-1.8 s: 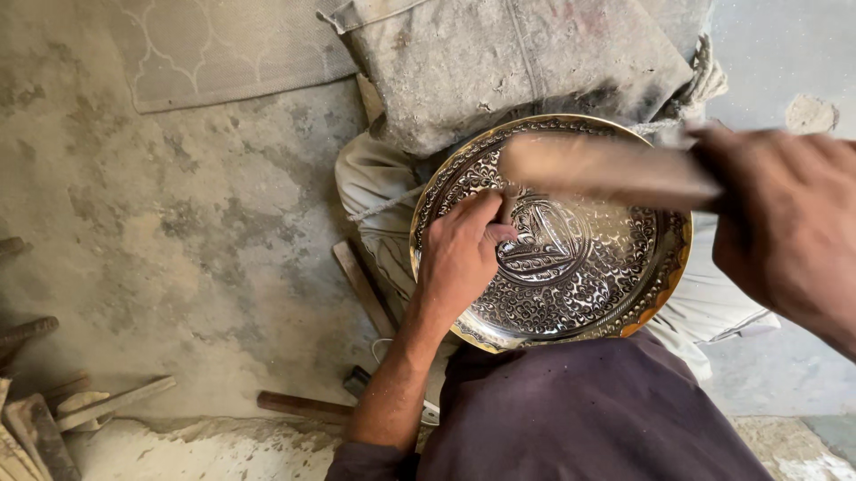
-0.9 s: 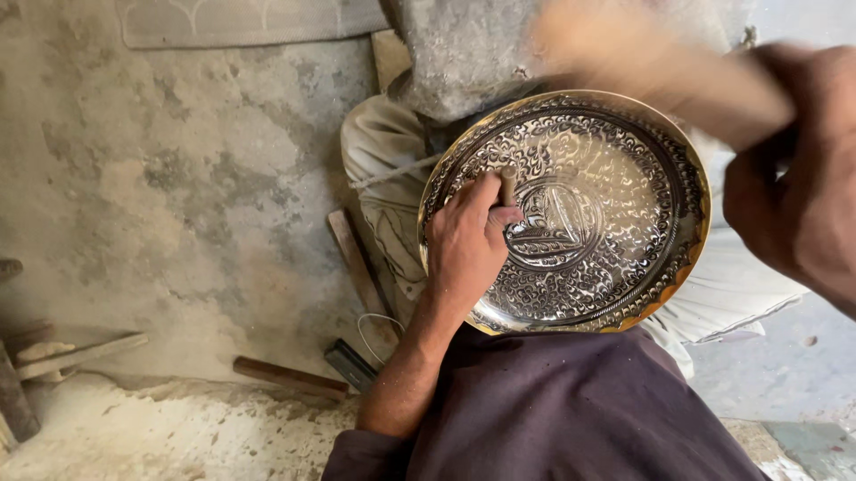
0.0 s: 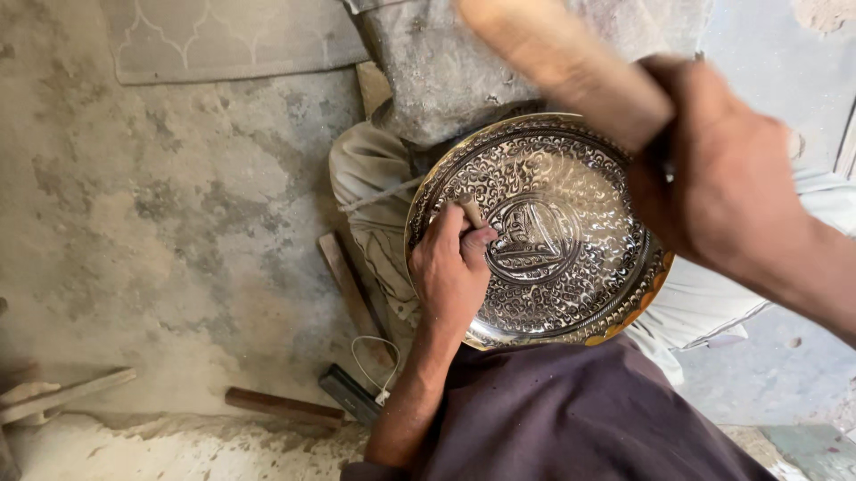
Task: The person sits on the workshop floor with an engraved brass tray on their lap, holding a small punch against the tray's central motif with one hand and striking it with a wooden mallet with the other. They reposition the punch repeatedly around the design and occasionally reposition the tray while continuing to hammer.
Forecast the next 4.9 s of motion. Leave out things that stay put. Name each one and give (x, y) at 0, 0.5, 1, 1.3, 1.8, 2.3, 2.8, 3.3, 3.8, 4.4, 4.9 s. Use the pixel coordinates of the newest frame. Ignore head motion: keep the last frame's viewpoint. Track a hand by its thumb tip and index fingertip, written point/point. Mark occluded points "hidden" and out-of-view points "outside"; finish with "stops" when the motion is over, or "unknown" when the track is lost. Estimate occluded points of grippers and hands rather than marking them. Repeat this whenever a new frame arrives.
flat wooden mallet stick: (642, 114) (597, 127) (612, 146) (603, 140) (602, 150) (562, 153) (509, 138) (606, 180) (572, 148) (542, 154) (551, 148)
small metal punch: (475, 216) (464, 222) (464, 233) (458, 228) (457, 239) (451, 240) (448, 247) (444, 241) (440, 235) (443, 231) (442, 226)
left hand: (491, 220)/(476, 223) (485, 224)/(470, 231) (481, 230)/(465, 237) (483, 230)/(464, 237) (476, 238)/(461, 248) (474, 240)/(461, 248) (471, 244)/(454, 255) (462, 255)/(446, 251) (464, 234)/(446, 225) (461, 229)/(452, 233) (463, 226)/(451, 225)
right hand: (638, 146)/(656, 59) (630, 160)/(599, 88) (608, 148)/(559, 112) (609, 152)/(556, 110) (587, 152)/(568, 130) (570, 155)/(526, 116) (534, 152)/(494, 105) (614, 176)/(574, 139) (624, 166)/(562, 99) (577, 170)/(534, 110) (586, 168)/(545, 106)

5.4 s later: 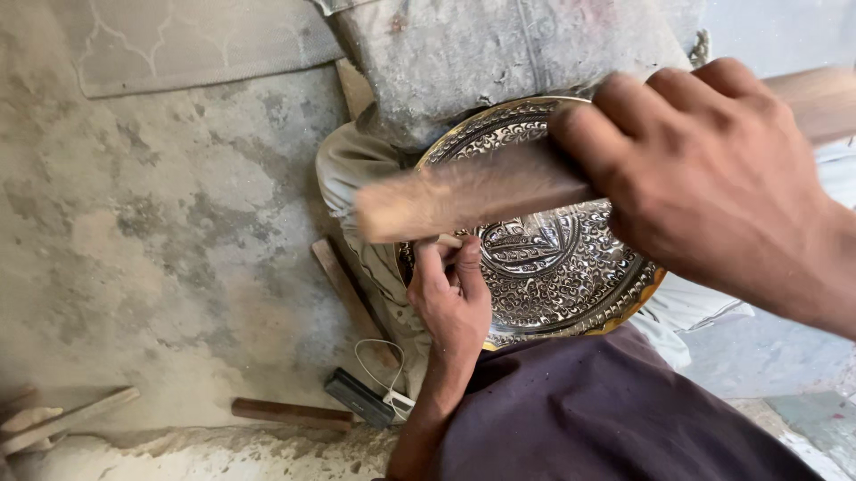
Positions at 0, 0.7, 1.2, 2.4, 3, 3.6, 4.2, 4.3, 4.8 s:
engraved round brass tray: (531, 227) (531, 227) (531, 227) (563, 272) (570, 241) (563, 230) stops
flat wooden mallet stick: (609, 160) (839, 282) (842, 374) (791, 295) (803, 106) (854, 88) (772, 80) outside (842, 80)
small metal punch: (451, 242) hidden hidden hidden (414, 312) (608, 150) (609, 159) (605, 160) (601, 166)
left hand: (474, 240)/(459, 235) (413, 326)/(398, 323) (445, 373)/(427, 365) (433, 370)/(413, 364) (423, 306)/(407, 302) (633, 163)/(615, 142) (628, 166)/(614, 163) (627, 164)/(611, 166) (621, 168)/(603, 165)
right hand: (602, 154)/(587, 121) (788, 275)/(797, 275) (800, 367)/(803, 356) (732, 321)/(758, 293) (742, 168)/(775, 117) (811, 163)/outside (832, 71)/(821, 16) (849, 45)/(829, 10) outside/(835, 22)

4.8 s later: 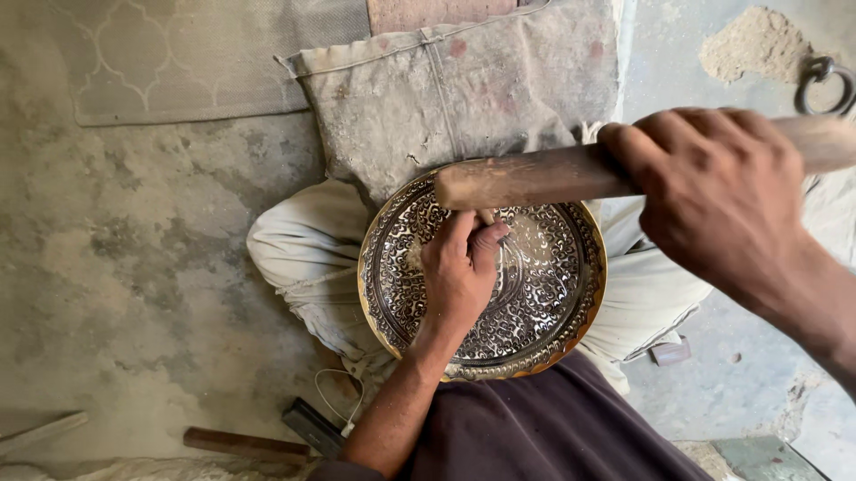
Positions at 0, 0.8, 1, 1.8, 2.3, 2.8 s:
flat wooden mallet stick: (642, 163) (636, 165) (636, 132) (647, 153) (634, 160) (637, 169)
left hand: (502, 220)/(489, 216) (501, 223)/(488, 216) (502, 223)/(490, 214) (502, 231)/(492, 222) (502, 234)/(488, 227) (507, 236)/(493, 234)
right hand: (658, 149)/(631, 121) (653, 157)/(626, 120) (653, 162)/(639, 103) (659, 170)/(641, 113) (674, 158)/(635, 126) (655, 172)/(627, 131)

